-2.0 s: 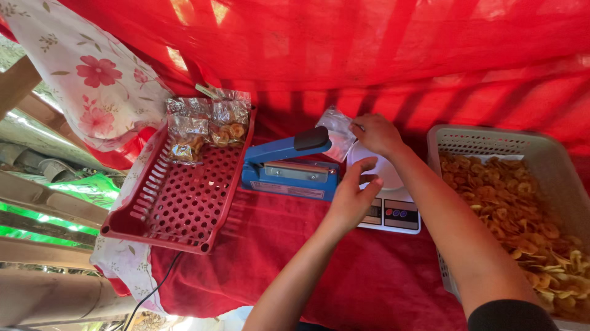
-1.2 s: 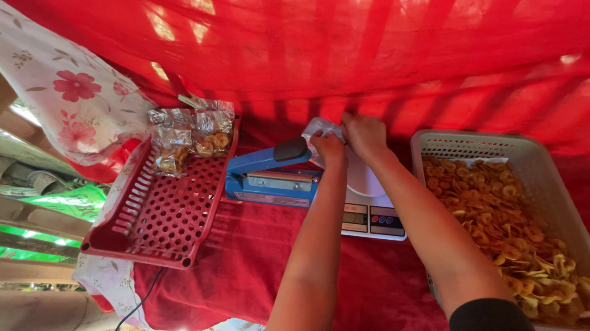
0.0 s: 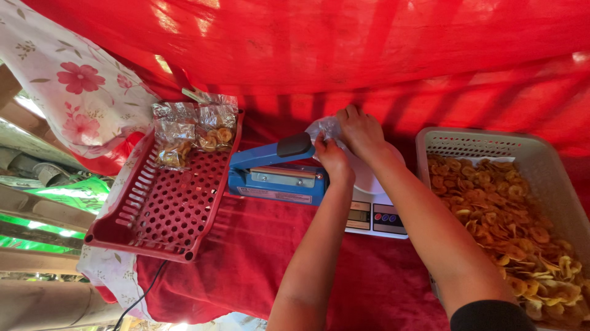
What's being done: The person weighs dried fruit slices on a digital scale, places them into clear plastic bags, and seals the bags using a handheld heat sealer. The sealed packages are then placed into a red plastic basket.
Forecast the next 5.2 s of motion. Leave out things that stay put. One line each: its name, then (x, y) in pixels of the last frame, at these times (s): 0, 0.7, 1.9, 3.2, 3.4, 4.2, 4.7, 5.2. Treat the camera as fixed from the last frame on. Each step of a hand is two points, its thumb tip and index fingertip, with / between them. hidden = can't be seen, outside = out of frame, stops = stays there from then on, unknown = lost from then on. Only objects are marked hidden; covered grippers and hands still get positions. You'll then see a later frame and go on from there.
small clear plastic bag: hidden (338, 123) (380, 142) (395, 172) (394, 169) (397, 175) (395, 163) (394, 164)
stack of clear plastic bags: (323, 132) (323, 134) (329, 143) stops
left hand: (331, 139)/(324, 131) (332, 139)/(333, 137) (387, 134)/(369, 108) (401, 158)/(397, 148) (386, 151)/(384, 146) (400, 152)/(391, 151) (396, 149)/(385, 147) (391, 147)/(388, 144)
right hand: (344, 128)/(345, 118) (342, 126)/(343, 111) (398, 135)/(394, 133) (410, 156)/(409, 142) (419, 151)/(424, 139) (406, 173)/(405, 151) (456, 172)/(462, 168) (471, 180)/(476, 178)

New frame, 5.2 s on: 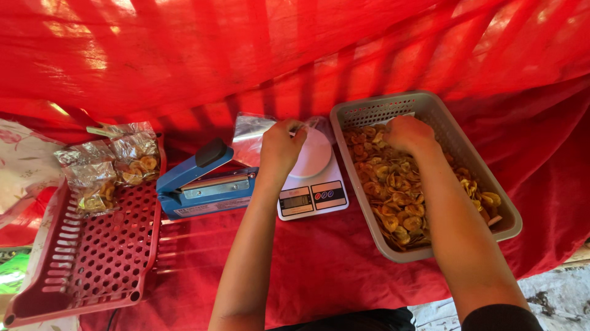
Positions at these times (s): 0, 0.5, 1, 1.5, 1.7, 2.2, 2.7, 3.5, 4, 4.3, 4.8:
small clear plastic bag: (313, 143) (311, 148) (308, 145) (317, 148) (317, 149) (315, 148) (315, 150) (309, 143) (311, 139) (311, 148) (304, 131)
dried banana slice: hidden (315, 126) (305, 161) hidden hidden hidden hidden hidden hidden hidden hidden
dried banana slice: hidden hidden hidden hidden hidden (368, 120) (321, 132) hidden hidden hidden hidden
left hand: (305, 128)/(303, 125) (307, 128)/(303, 127) (301, 125)/(294, 126) (313, 131)/(311, 127) (309, 132)/(308, 130) (307, 130)/(305, 128) (306, 129)/(305, 127) (296, 126)/(293, 128) (298, 124)/(292, 126) (297, 122)/(291, 124) (286, 119)/(285, 123)
right hand: (387, 139)/(392, 136) (326, 123)/(324, 116) (341, 109)/(342, 104) (380, 135)/(375, 129) (371, 139)/(372, 129) (376, 121)/(375, 117) (327, 135)/(327, 129) (318, 133)/(316, 128) (319, 147)/(318, 133) (314, 129)/(307, 122) (316, 118)/(319, 112)

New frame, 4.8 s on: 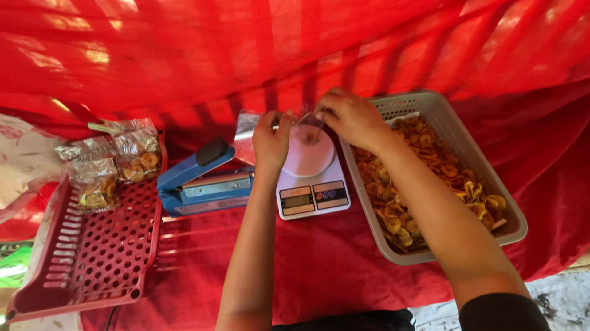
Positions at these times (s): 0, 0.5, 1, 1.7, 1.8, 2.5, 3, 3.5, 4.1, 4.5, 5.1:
small clear plastic bag: (306, 129) (309, 120) (316, 109) (298, 115) (303, 105) (300, 130) (305, 144) (303, 146) (301, 147) (300, 141) (306, 136)
left hand: (288, 116)/(287, 121) (307, 138)/(311, 127) (300, 130)/(291, 119) (287, 121)/(290, 121) (293, 132)/(296, 123) (299, 132)/(306, 122) (300, 126)/(302, 127) (293, 126)/(289, 118) (301, 132)/(296, 122) (296, 132)/(273, 123) (295, 133)/(290, 131)
right hand: (319, 116)/(322, 110) (328, 97)/(326, 96) (326, 118)/(324, 116) (328, 114)/(331, 112) (326, 111)/(330, 109) (325, 119)/(326, 115) (319, 139)/(318, 128) (317, 131)/(315, 124) (314, 140)/(312, 123) (310, 142)/(312, 133) (316, 133)/(312, 125)

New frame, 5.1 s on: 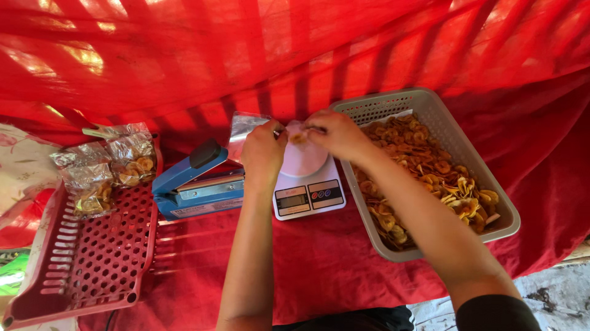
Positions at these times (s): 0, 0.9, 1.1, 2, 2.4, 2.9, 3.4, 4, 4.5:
small clear plastic bag: (297, 136) (298, 142) (301, 142) (306, 141) (306, 142) (308, 142) (306, 146) (309, 140) (307, 139)
dried banana slice: hidden hidden hidden hidden hidden (358, 130) (297, 123) hidden hidden
left hand: (286, 133)/(281, 132) (291, 123)/(282, 126) (294, 123)/(288, 127) (293, 125)/(291, 129) (295, 128)/(293, 130) stops
right hand: (307, 132)/(303, 125) (375, 118)/(379, 113) (344, 110)/(349, 103) (363, 124)/(366, 123) (357, 142)/(359, 132) (364, 128)/(364, 130) (302, 122)/(304, 117) (322, 111)/(321, 107) (373, 127)/(384, 120)

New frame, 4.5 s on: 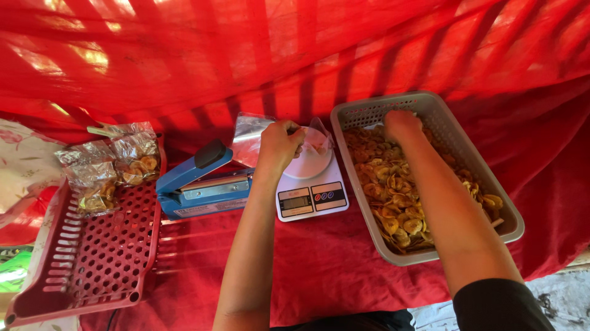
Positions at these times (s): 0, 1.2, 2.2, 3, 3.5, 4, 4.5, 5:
right hand: (380, 131)/(391, 124) (367, 118)/(360, 115) (389, 124)/(397, 119) (384, 129)/(386, 124) (334, 130)/(333, 123) (316, 142)/(313, 134) (367, 132)/(368, 126) (362, 126)/(361, 122)

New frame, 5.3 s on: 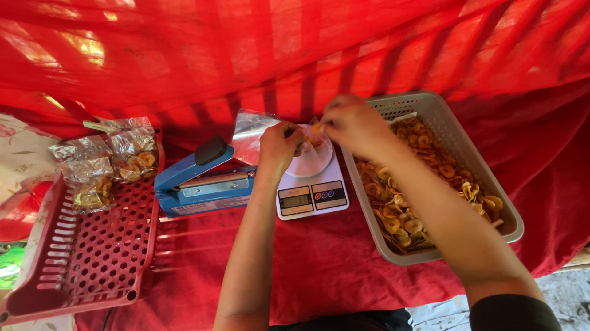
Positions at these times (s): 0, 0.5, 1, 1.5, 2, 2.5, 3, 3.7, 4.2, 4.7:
dried banana slice: hidden hidden hidden hidden hidden hidden hidden hidden (358, 125) (315, 143)
right hand: (321, 131)/(326, 126) (341, 108)/(346, 104) (371, 136)/(375, 130) (378, 130)/(379, 131) (317, 141)/(318, 135) (366, 156)/(363, 142) (345, 120)/(346, 117) (362, 143)/(372, 137) (358, 124)/(359, 123) (316, 139)/(316, 132)

